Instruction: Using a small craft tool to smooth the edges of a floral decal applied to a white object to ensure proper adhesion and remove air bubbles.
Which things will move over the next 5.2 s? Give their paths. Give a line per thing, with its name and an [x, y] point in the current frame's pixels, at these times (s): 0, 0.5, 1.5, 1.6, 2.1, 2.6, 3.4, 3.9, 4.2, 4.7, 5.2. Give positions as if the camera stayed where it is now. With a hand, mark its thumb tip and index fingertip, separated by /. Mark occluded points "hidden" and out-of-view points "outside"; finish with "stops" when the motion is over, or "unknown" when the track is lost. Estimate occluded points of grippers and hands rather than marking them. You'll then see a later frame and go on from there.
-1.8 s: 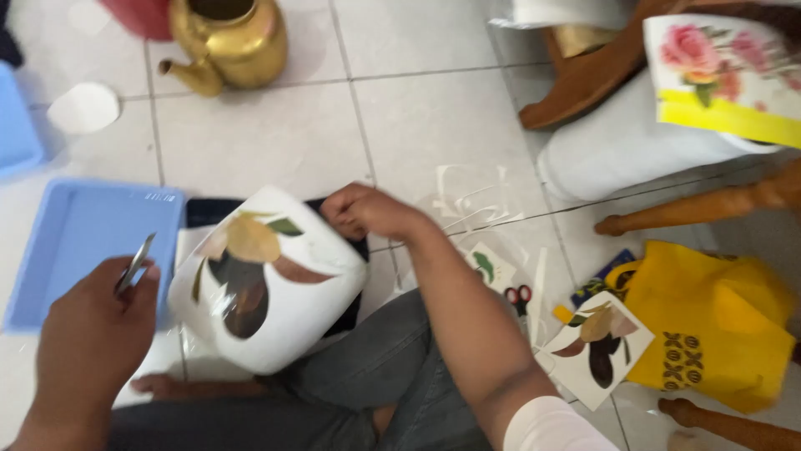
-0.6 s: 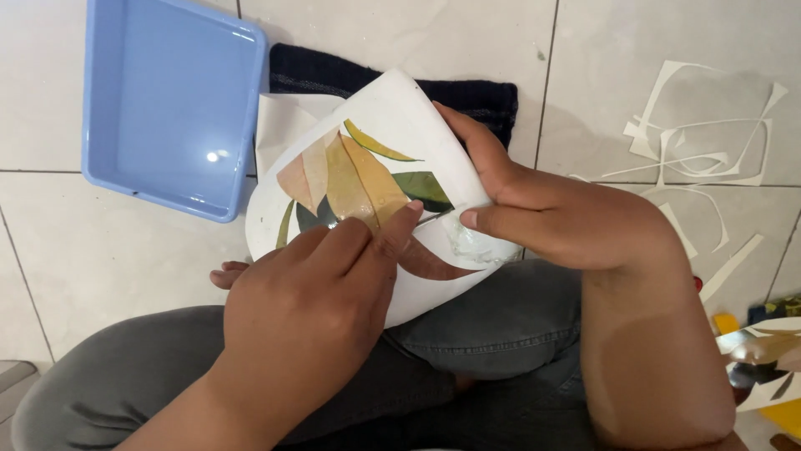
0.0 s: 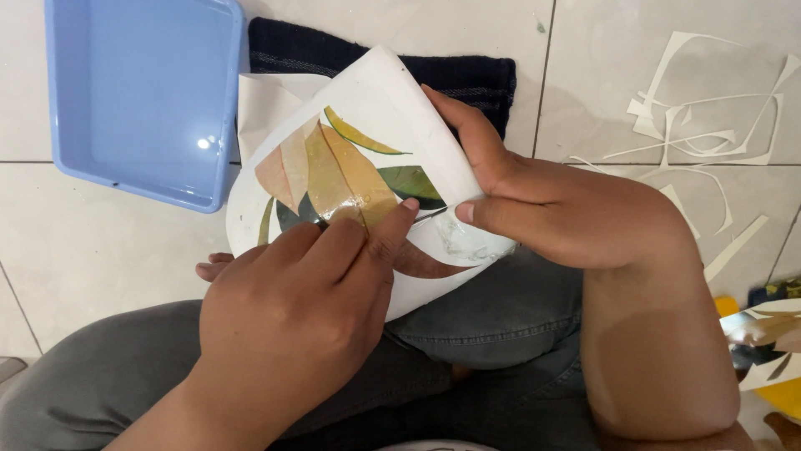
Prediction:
silver craft knife: [413, 220] [413, 218] [407, 220] [407, 220] [404, 222] [419, 226] [414, 226] [413, 221] [415, 223] [412, 227] [214, 165]
left hand: [368, 248]/[398, 202] [370, 243]/[399, 199] [353, 238]/[386, 197] [354, 237]/[385, 198] [348, 240]/[381, 203] [372, 236]/[397, 202] [367, 236]/[393, 200] [381, 230]/[391, 197] [379, 235]/[388, 199] [367, 240]/[383, 206] [234, 195]/[188, 229]
right hand: [476, 211]/[423, 95] [476, 210]/[426, 96] [479, 215]/[421, 100] [478, 215]/[422, 100] [478, 215]/[420, 102] [465, 211]/[430, 102] [481, 228]/[418, 101] [475, 219]/[426, 106] [462, 204]/[428, 102] [451, 202]/[430, 105] [463, 119]/[419, 115]

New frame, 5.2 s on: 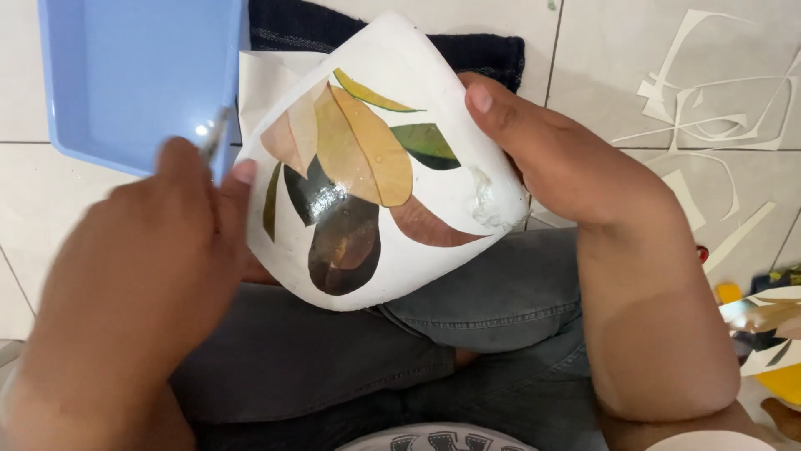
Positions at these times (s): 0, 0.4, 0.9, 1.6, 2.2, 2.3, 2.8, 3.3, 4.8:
white pot with leaf decal: [378, 165] [379, 150] [380, 105] [382, 107] [384, 113] stops
silver craft knife: [213, 138] [209, 104] [173, 47] [423, 234] [425, 229] [424, 227] [420, 227] [421, 225] [410, 237]
left hand: [235, 170]/[186, 205] [225, 118]/[203, 164] [197, 59]/[205, 87] [385, 297]/[394, 223] [378, 275]/[403, 209] [379, 272]/[402, 207] [381, 271]/[399, 206] [377, 275]/[400, 210] [358, 281]/[387, 218]
right hand: [486, 94]/[432, 89] [503, 92]/[449, 86] [545, 111]/[483, 66] [535, 160]/[473, 102] [531, 157]/[474, 93] [528, 157]/[470, 96] [524, 159]/[465, 99] [524, 155]/[467, 98] [526, 154]/[474, 90]

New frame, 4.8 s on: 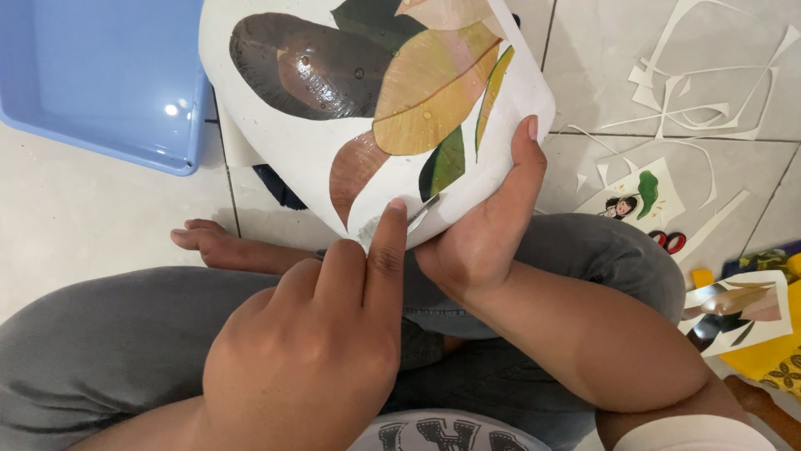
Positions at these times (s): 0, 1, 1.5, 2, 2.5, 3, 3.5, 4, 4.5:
silver craft knife: [409, 220] [405, 224] [402, 226] [402, 228] [405, 231] [412, 231] [419, 232] [425, 228] [432, 225]
left hand: [353, 270]/[385, 200] [349, 272]/[377, 209] [342, 271]/[372, 210] [340, 270]/[374, 209] [342, 269]/[377, 213] [351, 266]/[386, 210] [352, 266]/[393, 207] [357, 261]/[397, 209] [371, 256]/[405, 203]

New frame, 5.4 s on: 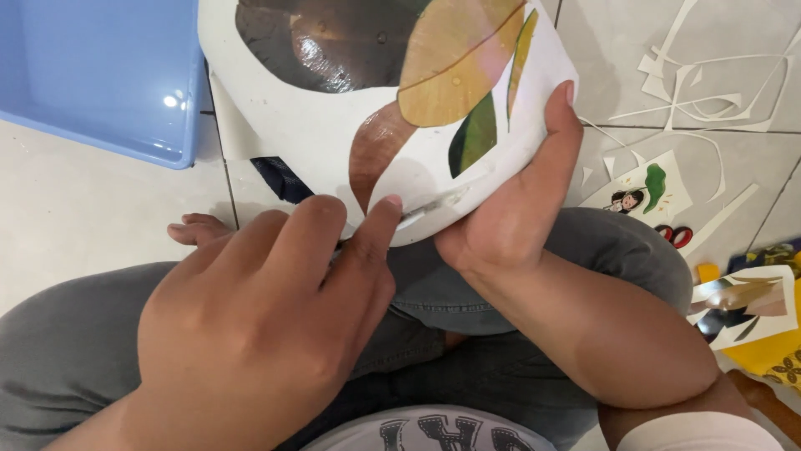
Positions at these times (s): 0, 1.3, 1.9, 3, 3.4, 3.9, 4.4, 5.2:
white pot with leaf decal: [386, 78] [382, 55] [381, 35] [406, 14] [402, 3] [396, 18] stops
silver craft knife: [405, 222] [407, 268] [435, 256] [454, 190] [402, 223] [354, 229] [344, 259] [328, 332]
left hand: [345, 238]/[371, 211] [365, 259]/[375, 236] [400, 252]/[416, 234] [422, 212]/[424, 185] [423, 252]/[413, 226] [396, 289]/[415, 254] [444, 302]/[440, 275] [397, 339]/[419, 334]
right hand: [566, 102]/[494, 36] [582, 78]/[499, 19] [594, 82]/[497, 24] [452, 126]/[456, 111] [455, 116]/[455, 101] [439, 301]/[484, 224] [417, 224]/[442, 195] [408, 218]/[418, 213]

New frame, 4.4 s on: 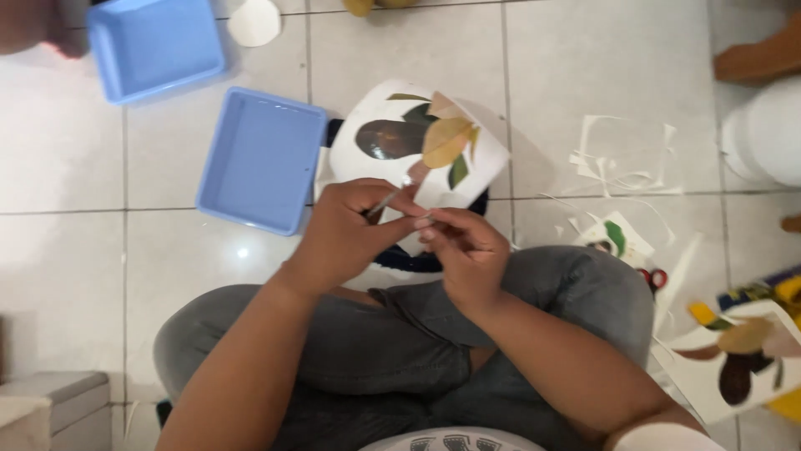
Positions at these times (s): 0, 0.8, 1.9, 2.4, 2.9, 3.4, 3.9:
silver craft knife: [384, 202] [377, 230] [388, 237] [394, 235] [85, 135] [42, 135] [74, 132]
left hand: [422, 225]/[418, 210] [404, 240]/[411, 229] [429, 233]/[436, 223] [416, 225]/[428, 221] [139, 109]/[153, 125] [113, 99]/[130, 97] [141, 99]/[165, 90]
right hand: [421, 234]/[431, 216] [419, 239]/[423, 234] [423, 237]/[425, 237] [427, 244]/[422, 227] [336, 338]/[319, 301] [382, 351]/[368, 328] [377, 327]/[355, 320]

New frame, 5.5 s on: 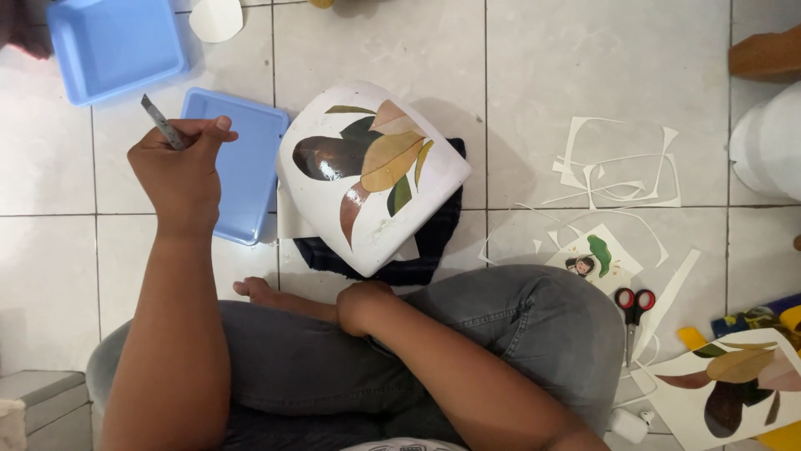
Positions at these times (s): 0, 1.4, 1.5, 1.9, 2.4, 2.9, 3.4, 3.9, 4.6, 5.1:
white pot with leaf decal: [370, 173] [370, 173] [370, 173] [370, 173] [370, 173] [355, 177] [352, 177] stops
silver craft knife: [164, 125] hidden hidden [223, 263] [283, 233] [328, 221] [363, 230] stops
right hand: [362, 323]/[364, 324] [340, 314]/[349, 304] [339, 318]/[347, 307] [330, 339]/[339, 325] [445, 234]/[465, 146] [428, 234]/[445, 149] [408, 239]/[437, 150] stops

